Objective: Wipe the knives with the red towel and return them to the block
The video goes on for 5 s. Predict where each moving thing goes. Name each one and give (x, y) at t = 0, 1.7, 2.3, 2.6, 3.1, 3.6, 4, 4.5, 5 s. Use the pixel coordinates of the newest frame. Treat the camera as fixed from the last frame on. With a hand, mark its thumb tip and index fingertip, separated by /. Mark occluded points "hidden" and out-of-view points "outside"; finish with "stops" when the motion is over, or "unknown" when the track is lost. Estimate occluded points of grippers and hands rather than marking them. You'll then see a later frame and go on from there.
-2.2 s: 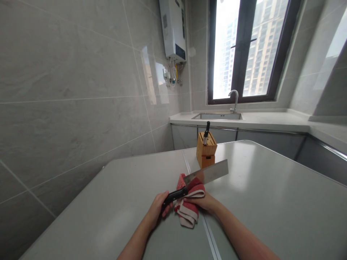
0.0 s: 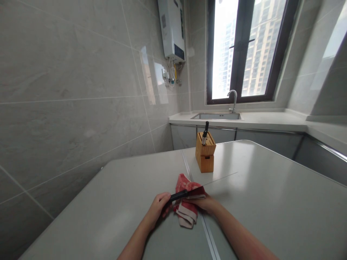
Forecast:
steel cleaver with black handle: (201, 187) (199, 183) (198, 181) (197, 180) (197, 180) (198, 180) (198, 182) (200, 183) (201, 185)

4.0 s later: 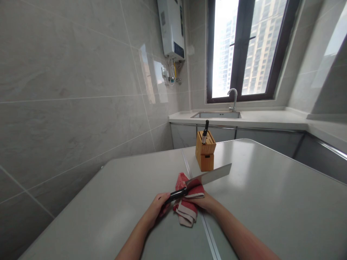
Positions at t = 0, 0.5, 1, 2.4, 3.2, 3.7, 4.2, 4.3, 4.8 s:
steel cleaver with black handle: (198, 181) (200, 182) (201, 183) (201, 186) (202, 188) (203, 190) (201, 188) (201, 187) (197, 179)
right hand: (184, 198)/(182, 188) (184, 199)/(183, 191) (184, 199)/(183, 191) (184, 198)/(184, 193) (184, 199)/(184, 193) (184, 201)/(185, 195) (184, 203)/(182, 196) stops

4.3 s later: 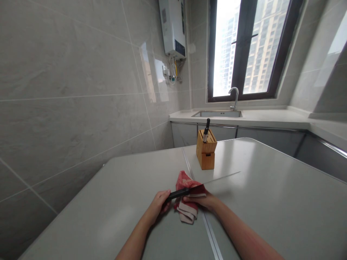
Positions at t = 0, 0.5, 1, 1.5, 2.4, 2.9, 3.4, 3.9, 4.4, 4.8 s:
steel cleaver with black handle: (202, 185) (198, 177) (196, 173) (188, 163) (194, 170) stops
left hand: (171, 189)/(169, 205) (168, 186)/(172, 208) (176, 196)/(178, 205) (170, 187)/(174, 197) (175, 191)/(176, 199) (174, 190)/(175, 199) (174, 190)/(176, 198) (176, 191)/(177, 198) (175, 191)/(175, 200) (173, 190)/(174, 200)
right hand: (185, 200)/(183, 194) (185, 197)/(183, 195) (186, 198)/(185, 195) (188, 194)/(183, 183) (185, 183)/(183, 183) (189, 179)/(184, 177) (185, 193)/(181, 185) (186, 183)/(184, 181) stops

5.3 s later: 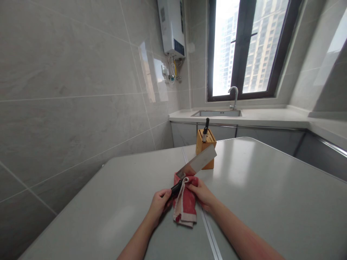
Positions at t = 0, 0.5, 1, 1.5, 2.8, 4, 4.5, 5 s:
steel cleaver with black handle: (191, 168) (189, 166) (196, 174) (197, 173) (192, 168) (196, 174) (196, 173) (194, 171)

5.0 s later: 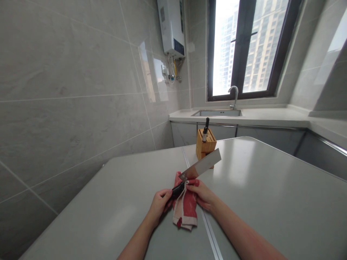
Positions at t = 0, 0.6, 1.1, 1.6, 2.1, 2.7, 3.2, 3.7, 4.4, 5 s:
steel cleaver with black handle: (194, 170) (189, 165) (187, 163) (192, 168) (197, 173) (197, 174) (193, 169) (190, 166) (193, 169) (197, 172)
left hand: (172, 189)/(174, 199) (170, 186)/(173, 196) (169, 185)/(173, 196) (172, 188)/(173, 199) (174, 190)/(173, 201) (174, 190)/(173, 201) (171, 187)/(174, 198) (170, 186)/(174, 196) (173, 189)/(176, 200) (179, 193)/(183, 193)

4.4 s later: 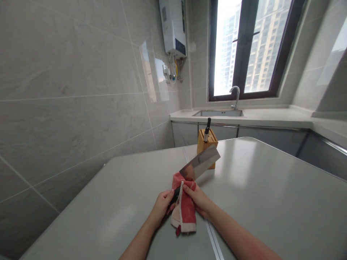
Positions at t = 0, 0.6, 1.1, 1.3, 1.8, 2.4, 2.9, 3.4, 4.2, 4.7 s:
steel cleaver with black handle: (194, 169) (198, 172) (201, 171) (201, 171) (202, 172) (196, 166) stops
left hand: (174, 189)/(177, 200) (180, 193)/(184, 193) (178, 196)/(176, 198) (179, 197)/(175, 199) (180, 200)/(175, 200) (181, 200)/(177, 202) (178, 195)/(178, 199) (177, 194)/(177, 197) (177, 193)/(178, 196) (177, 193)/(179, 194)

